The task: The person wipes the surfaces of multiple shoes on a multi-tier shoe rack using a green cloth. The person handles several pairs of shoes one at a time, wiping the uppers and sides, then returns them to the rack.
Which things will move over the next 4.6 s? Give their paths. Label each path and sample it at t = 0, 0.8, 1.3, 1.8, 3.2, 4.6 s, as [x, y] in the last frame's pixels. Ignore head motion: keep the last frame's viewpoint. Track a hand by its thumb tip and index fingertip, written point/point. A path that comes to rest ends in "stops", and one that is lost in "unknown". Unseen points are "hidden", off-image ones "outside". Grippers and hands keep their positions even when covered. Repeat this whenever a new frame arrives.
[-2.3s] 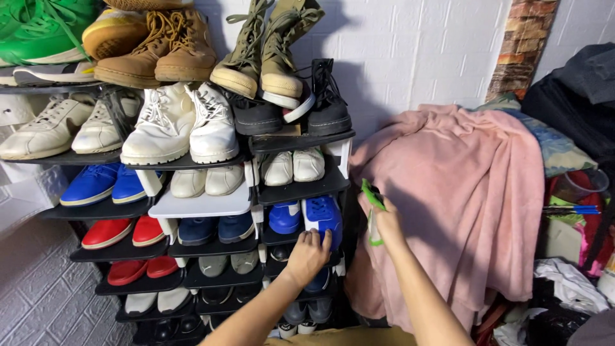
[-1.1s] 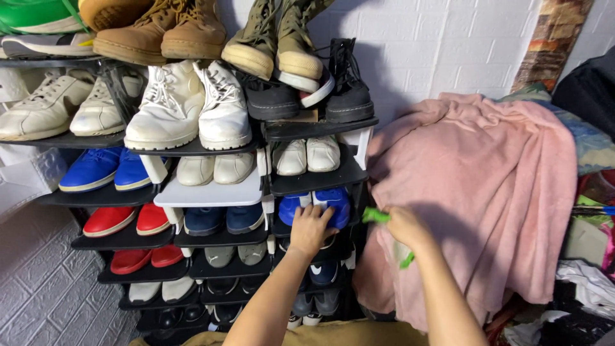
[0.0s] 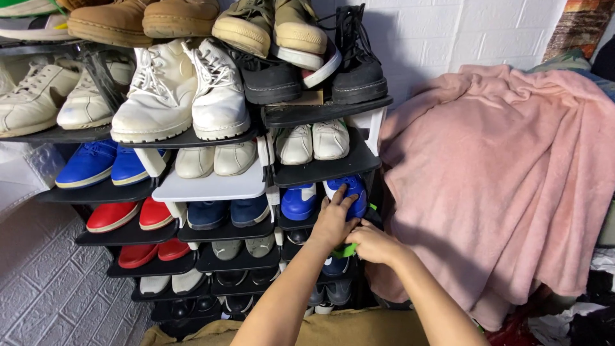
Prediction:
green and black cleaning cloth: [350, 249] [379, 238] [364, 234] [360, 230] [407, 176] [378, 182]
blue and white sneaker: [299, 202] [304, 208] [318, 201] [317, 200] [336, 194] [336, 194]
white sneaker with green accents: [295, 144] [295, 144] [295, 144] [295, 144] [313, 144] [324, 165]
left hand: [357, 223]/[356, 194] [350, 212]/[329, 192] [326, 216]/[320, 190] [326, 216]/[320, 188] [315, 181]/[319, 163] [336, 210]/[323, 180]
right hand: [359, 247]/[345, 245] [372, 222]/[376, 210] [348, 209]/[365, 215] [347, 204]/[363, 203] [418, 161]/[418, 147] [380, 173]/[376, 162]

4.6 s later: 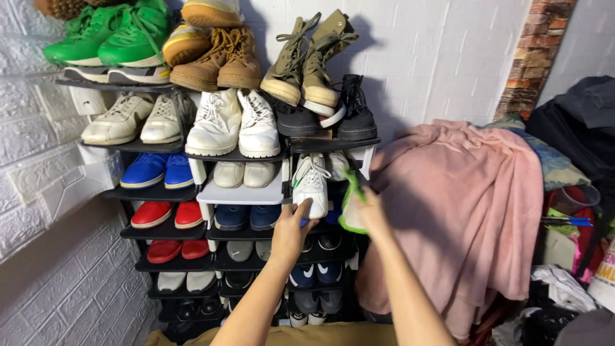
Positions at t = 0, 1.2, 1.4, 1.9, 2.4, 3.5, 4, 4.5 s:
green and black cleaning cloth: [353, 205] [356, 189] [369, 208] [349, 171] [368, 180] [370, 174] [349, 192] [383, 220]
white sneaker with green accents: [310, 186] [313, 166] stops
white sneaker with green accents: [338, 167] [343, 160] [344, 160] [347, 187] [345, 186] [348, 157] stops
left hand: [316, 220]/[308, 197] [337, 174]/[345, 156] [336, 175]/[337, 161] [344, 223]/[341, 214] [341, 221]/[332, 204] [335, 161]/[340, 157] [337, 176]/[344, 164] [343, 179]/[352, 166]
right hand: [354, 198]/[352, 189] [370, 200]/[363, 181] [377, 205]/[367, 191] [356, 184]/[349, 167] [372, 192]/[366, 174] [362, 184]/[361, 170] [352, 199]/[344, 191] [382, 203]/[378, 202]

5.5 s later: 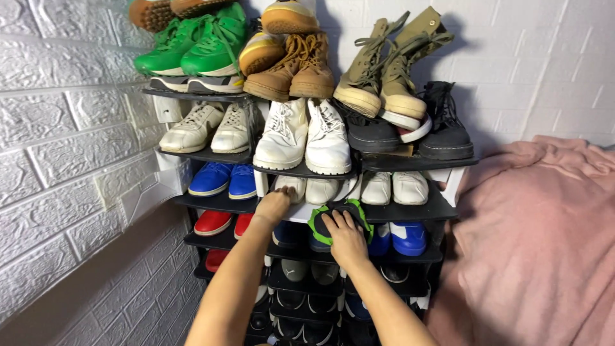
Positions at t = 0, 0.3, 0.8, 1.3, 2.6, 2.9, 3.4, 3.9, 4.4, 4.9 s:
green and black cleaning cloth: [340, 221] [335, 221] [278, 224] [278, 219] [281, 245] [341, 223] [331, 228] [332, 233] [362, 249] [315, 238]
white sneaker with red accents: [289, 187] [280, 199] [272, 207] [274, 237] [272, 221] [274, 212] [287, 194] stops
white sneaker with red accents: [322, 190] [322, 190] [322, 190] [322, 190] [322, 190] [322, 190] [322, 190] [329, 192] [321, 211] [310, 213]
left hand: [283, 200]/[289, 186] [274, 232]/[282, 211] [279, 249]/[282, 237] [285, 263]/[270, 246] [286, 261]/[282, 241] [270, 228]/[268, 211] [280, 204]/[280, 188] [323, 201]/[325, 180] [306, 246]/[319, 225] [297, 260]/[285, 229]
right hand: [336, 239]/[325, 213] [344, 237]/[327, 215] [289, 247]/[273, 223] [289, 241]/[273, 222] [296, 265]/[283, 242] [345, 231]/[346, 215] [336, 248]/[325, 221] [345, 253]/[327, 224] [367, 239]/[360, 235] [309, 265]/[299, 243]

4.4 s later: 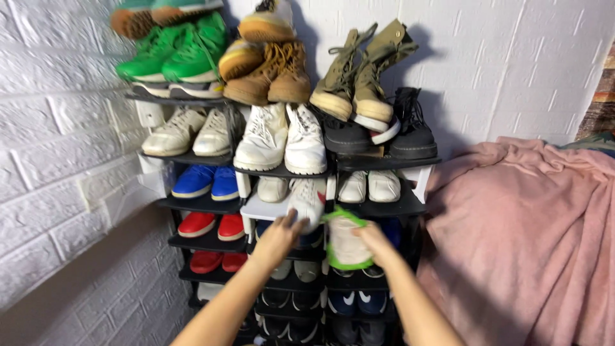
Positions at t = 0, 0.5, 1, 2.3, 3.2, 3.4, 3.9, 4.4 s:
green and black cleaning cloth: [348, 240] [303, 229] [303, 216] [325, 205] [290, 221] [294, 222] [322, 213] [322, 213]
white sneaker with red accents: [307, 202] [299, 203] [294, 197] [306, 183] stops
blue sneaker with cream sole: [226, 184] [226, 184] [226, 184] [226, 184] [226, 184] [226, 184] [242, 176] [230, 184]
left hand: [294, 238]/[307, 217] [286, 251]/[274, 221] [289, 254]/[276, 219] [265, 213]/[267, 205] [254, 225]/[257, 198] [256, 219]/[258, 201] [244, 197]/[247, 172] [215, 215]/[225, 196]
right hand: [352, 231]/[346, 227] [298, 255]/[287, 234] [295, 238]/[283, 216] [327, 222]/[324, 201] [278, 226]/[273, 210] [294, 237]/[274, 212] [331, 235]/[312, 208] [324, 232]/[314, 206]

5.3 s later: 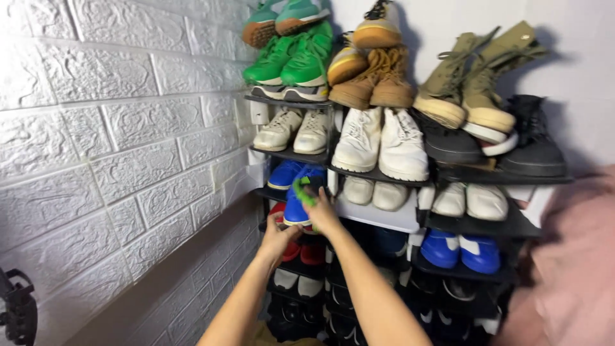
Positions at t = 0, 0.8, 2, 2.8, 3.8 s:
green and black cleaning cloth: [307, 190] [296, 220] [350, 209] [351, 211] [271, 211]
blue sneaker with cream sole: [302, 198] [306, 194] [314, 181] stops
blue sneaker with cream sole: [283, 175] [283, 175] [283, 175] [292, 173] [279, 186]
left hand: [299, 226]/[285, 213] [301, 234]/[286, 221] [313, 199]/[297, 187] [295, 190]/[280, 174] [281, 228]/[247, 210]
right hand: [306, 201]/[315, 185] [302, 227]/[296, 221] [342, 230]/[343, 204] [350, 231]/[345, 204] [262, 222]/[263, 217]

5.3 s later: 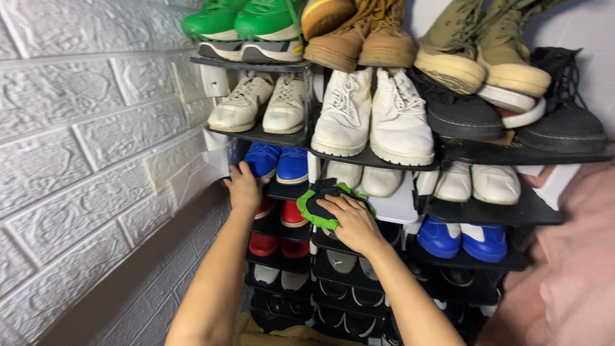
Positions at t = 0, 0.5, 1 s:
green and black cleaning cloth: [329, 205] [386, 182] [382, 188]
left hand: [268, 178]/[243, 164] [292, 171]/[277, 154] [299, 224]/[284, 201]
right hand: [342, 225]/[322, 199] [378, 194]/[385, 171] [394, 247]/[401, 217]

